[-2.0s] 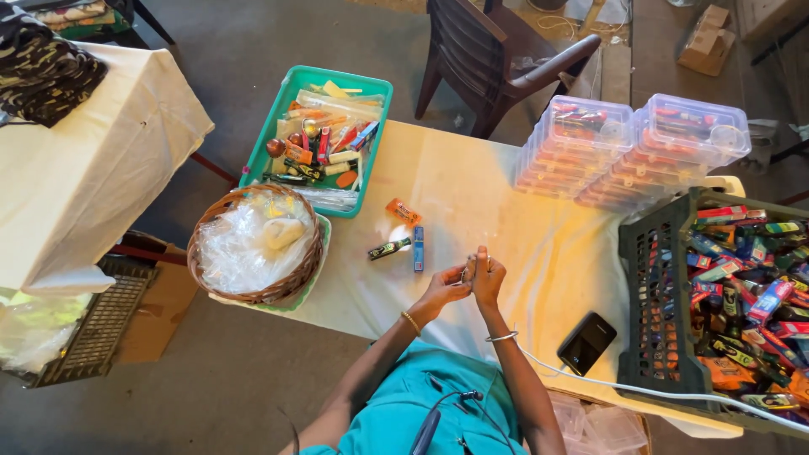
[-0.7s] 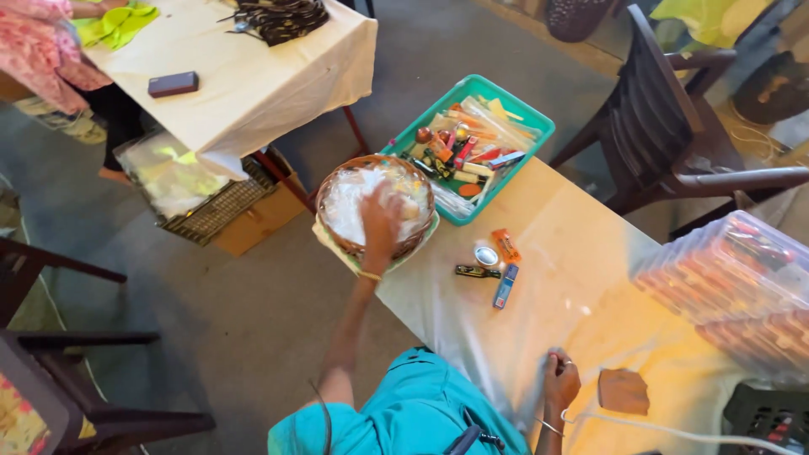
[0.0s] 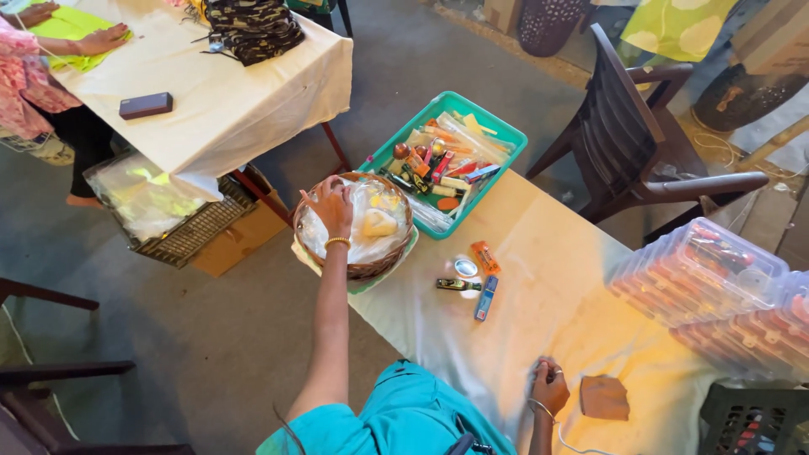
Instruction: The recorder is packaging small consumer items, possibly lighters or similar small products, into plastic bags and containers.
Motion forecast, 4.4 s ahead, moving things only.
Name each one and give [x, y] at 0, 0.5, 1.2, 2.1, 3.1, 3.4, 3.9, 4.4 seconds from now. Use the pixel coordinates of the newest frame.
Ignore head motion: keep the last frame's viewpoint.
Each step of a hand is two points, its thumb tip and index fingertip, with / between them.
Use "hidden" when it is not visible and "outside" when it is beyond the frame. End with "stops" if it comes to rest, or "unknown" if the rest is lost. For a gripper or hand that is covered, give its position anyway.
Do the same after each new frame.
clear plastic bag: [324, 192] [320, 173] [528, 308] [520, 314] [508, 313] [517, 313] [510, 296] [518, 321]
blue and red small box: [485, 298] [485, 298] [485, 298] [485, 298] [485, 298] [485, 298] [485, 298] [495, 284]
left hand: [348, 187]/[345, 187] [330, 203]/[323, 194] [513, 299]/[509, 297] [504, 286]/[505, 287] [490, 297]/[487, 296] [489, 299]/[491, 295] [475, 285]/[481, 284] [488, 287]/[495, 284]
right hand: [544, 360]/[542, 359] [545, 359]/[542, 357] [548, 324]/[553, 316] [554, 324]/[549, 321] [531, 332]/[535, 330] [546, 332]/[556, 330] [532, 328]/[538, 328] [528, 333]/[513, 318]

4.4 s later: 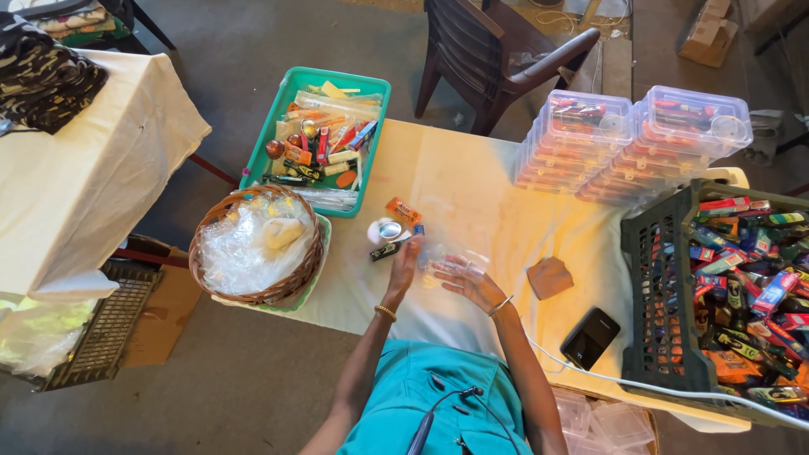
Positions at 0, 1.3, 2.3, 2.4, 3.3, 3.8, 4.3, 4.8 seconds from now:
clear plastic bag: [449, 259] [489, 247] [464, 238] [461, 238] [407, 242] stops
blue and red small box: [418, 235] [466, 240] [464, 237] [464, 237] [464, 237] [479, 234] [478, 236] [473, 245]
black and yellow small pack: [386, 250] [471, 272] hidden hidden [452, 269] stops
small round silver-lidded jar: [391, 231] [471, 257] hidden hidden [454, 250] stops
left hand: [412, 241]/[419, 235] [471, 250]/[467, 243] [447, 245]/[475, 235] [445, 245]/[473, 236] [388, 237]/[398, 225] [387, 235]/[415, 228] [387, 239]/[410, 230] [380, 238]/[405, 227]
right hand: [460, 266]/[443, 259] [493, 255]/[490, 239] [459, 258]/[461, 241] [458, 260]/[467, 235] [482, 253]/[480, 240] [489, 253]/[492, 244] [475, 263]/[476, 253] [488, 256]/[508, 255]

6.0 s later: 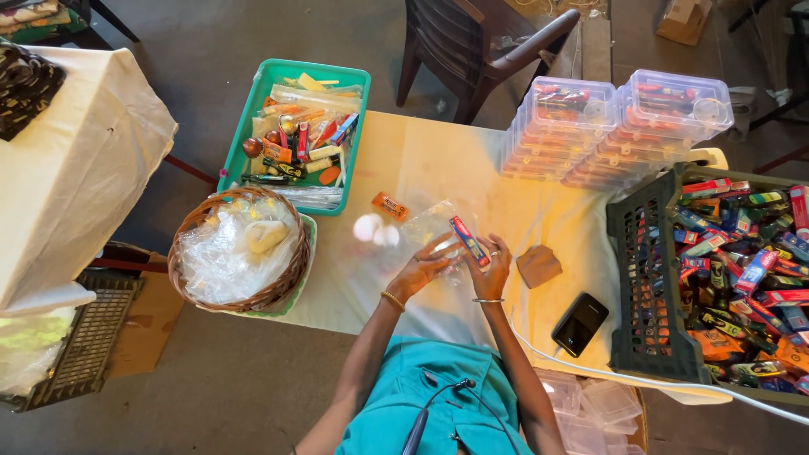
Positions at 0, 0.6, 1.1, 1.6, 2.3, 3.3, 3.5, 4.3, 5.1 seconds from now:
clear plastic bag: [432, 235] [433, 258] [442, 269] [441, 268] [410, 235] [423, 246] [423, 243] [429, 241] [439, 254]
blue and red small box: [469, 241] [451, 257] [446, 253] [444, 254] [390, 227] [402, 236] [399, 235] [405, 234] [421, 243]
black and yellow small pack: [443, 265] [443, 265] [443, 265] [443, 265] [440, 270] [467, 253] [467, 250] [445, 272] [486, 234]
left hand: [446, 259]/[450, 232] [423, 233]/[423, 223] [434, 247]/[432, 236] [431, 251]/[428, 239] [388, 236]/[385, 230] [397, 243]/[395, 238] [395, 243]/[393, 238] [398, 242]/[398, 236] [412, 251]/[414, 247]
right hand: [467, 252]/[483, 236] [455, 266]/[463, 250] [450, 263]/[469, 252] [459, 266]/[468, 250] [453, 270]/[448, 253] [465, 271]/[481, 242] [456, 272]/[463, 251] [452, 277]/[451, 264] [504, 249]/[508, 245]

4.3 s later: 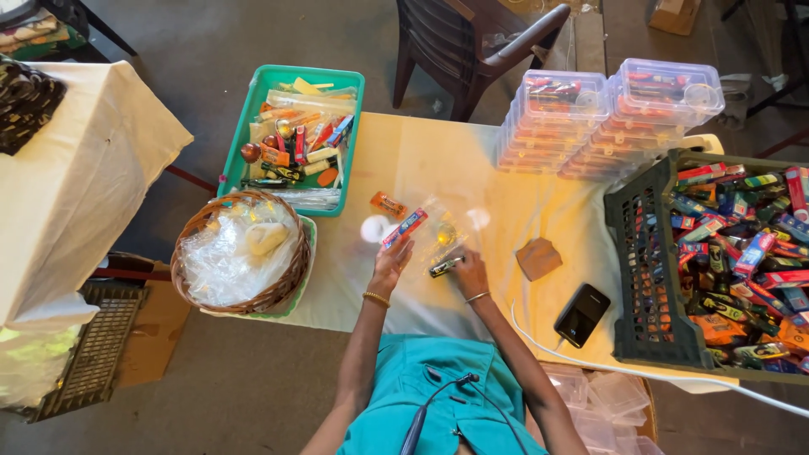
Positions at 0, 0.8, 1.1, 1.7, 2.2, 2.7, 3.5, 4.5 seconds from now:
clear plastic bag: [429, 235] [440, 248] [437, 248] [443, 257] [439, 249] [436, 264] [438, 264] [443, 261]
blue and red small box: [404, 229] [421, 237] [422, 237] [434, 238] [429, 235] [429, 249] [434, 245] [448, 246]
black and yellow small pack: [446, 265] [485, 226] [468, 248] [448, 252] [438, 247] [433, 262] [432, 256] [442, 256]
orange small packet: [388, 205] [388, 205] [388, 205] [388, 205] [388, 205] [388, 205] [390, 208] [434, 272]
left hand: [398, 237]/[398, 231] [412, 246]/[414, 241] [414, 244]/[414, 239] [425, 248]/[423, 243] [423, 246]/[421, 240] [425, 256]/[416, 247] [403, 226]/[388, 198] [423, 261]/[417, 252]
right hand: [453, 270]/[452, 257] [504, 240]/[508, 235] [496, 242]/[498, 239] [478, 241]/[475, 237] [466, 243]/[463, 243] [457, 265]/[456, 261] [471, 257]/[474, 257] [443, 274]/[449, 264]

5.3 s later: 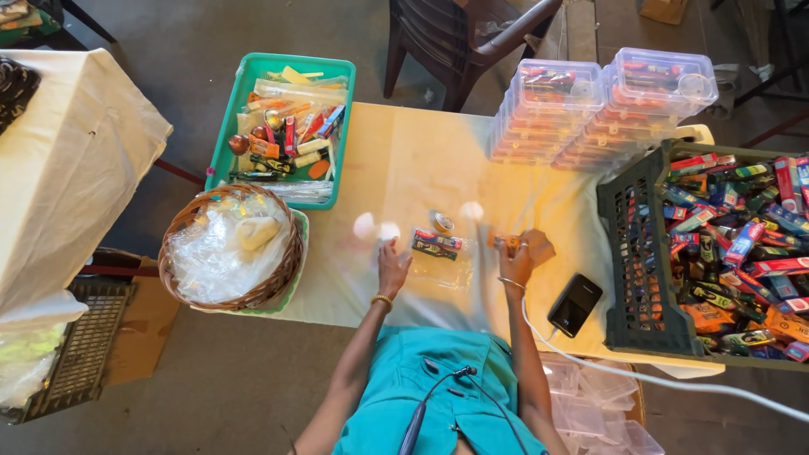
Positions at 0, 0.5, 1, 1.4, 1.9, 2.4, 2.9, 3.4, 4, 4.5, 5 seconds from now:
clear plastic bag: [437, 259] [444, 262] [447, 266] [438, 264] [433, 259] [438, 256] [439, 257] [440, 260] [456, 254] [448, 252] [445, 249]
blue and red small box: [439, 239] [443, 242] [447, 248] [432, 250] [425, 248] [430, 238] [433, 241] [438, 252] [469, 257] [454, 251] [450, 247]
orange small packet: [504, 241] [479, 261] [459, 273] [449, 271] [442, 272] [439, 273] [432, 268] hidden hidden hidden hidden
left hand: [412, 255]/[393, 237] [421, 248]/[406, 240] [431, 249]/[416, 248] [422, 256]/[424, 253] [418, 254]/[420, 252] [423, 255]/[420, 243] [427, 264]/[426, 249] [422, 266]/[429, 260] [428, 262]/[432, 232] [435, 243]/[436, 239] [429, 242]/[427, 239]
right hand: [503, 242]/[513, 236] [486, 253]/[488, 249] [473, 265]/[466, 262] [462, 264]/[457, 257] [453, 264]/[452, 244] [459, 267]/[457, 262] [460, 261]/[460, 256] [464, 261]/[477, 236] [454, 259]/[462, 249] [460, 256]/[469, 239] [465, 253]/[464, 250]

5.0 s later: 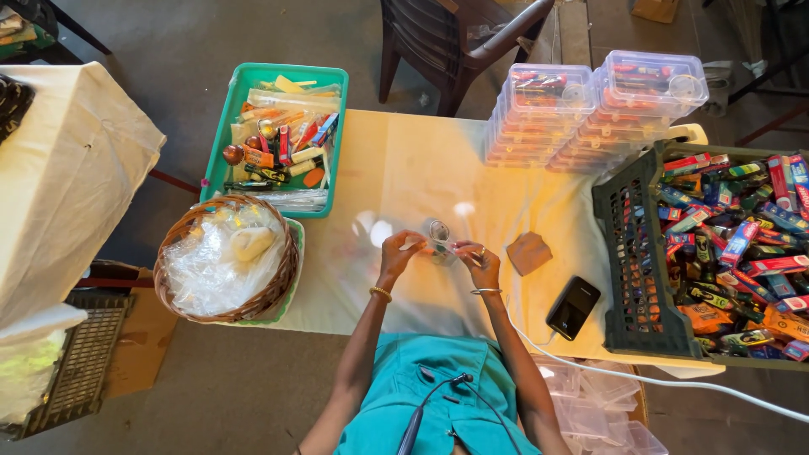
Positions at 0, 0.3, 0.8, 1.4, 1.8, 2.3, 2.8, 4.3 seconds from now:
clear plastic bag: [440, 249] [439, 249] [438, 248] [436, 251] [433, 252] [409, 246] [391, 235] [404, 218]
blue and red small box: [445, 246] [442, 247] [443, 246] [445, 251] [442, 255] [415, 249] hidden [414, 218]
left hand: [424, 242]/[422, 239] [410, 243]/[412, 244] [411, 233]/[412, 237] [411, 245]/[409, 238] [409, 242]/[408, 237] [380, 229]/[381, 225] [372, 223]/[376, 221] [377, 253]/[376, 247]
right hand: [459, 253]/[458, 249] [462, 254]/[460, 253] [468, 256]/[465, 256] [458, 255]/[467, 248] [461, 259]/[466, 259] [436, 265]/[446, 248] [401, 244]/[405, 233] [436, 319]/[434, 298]

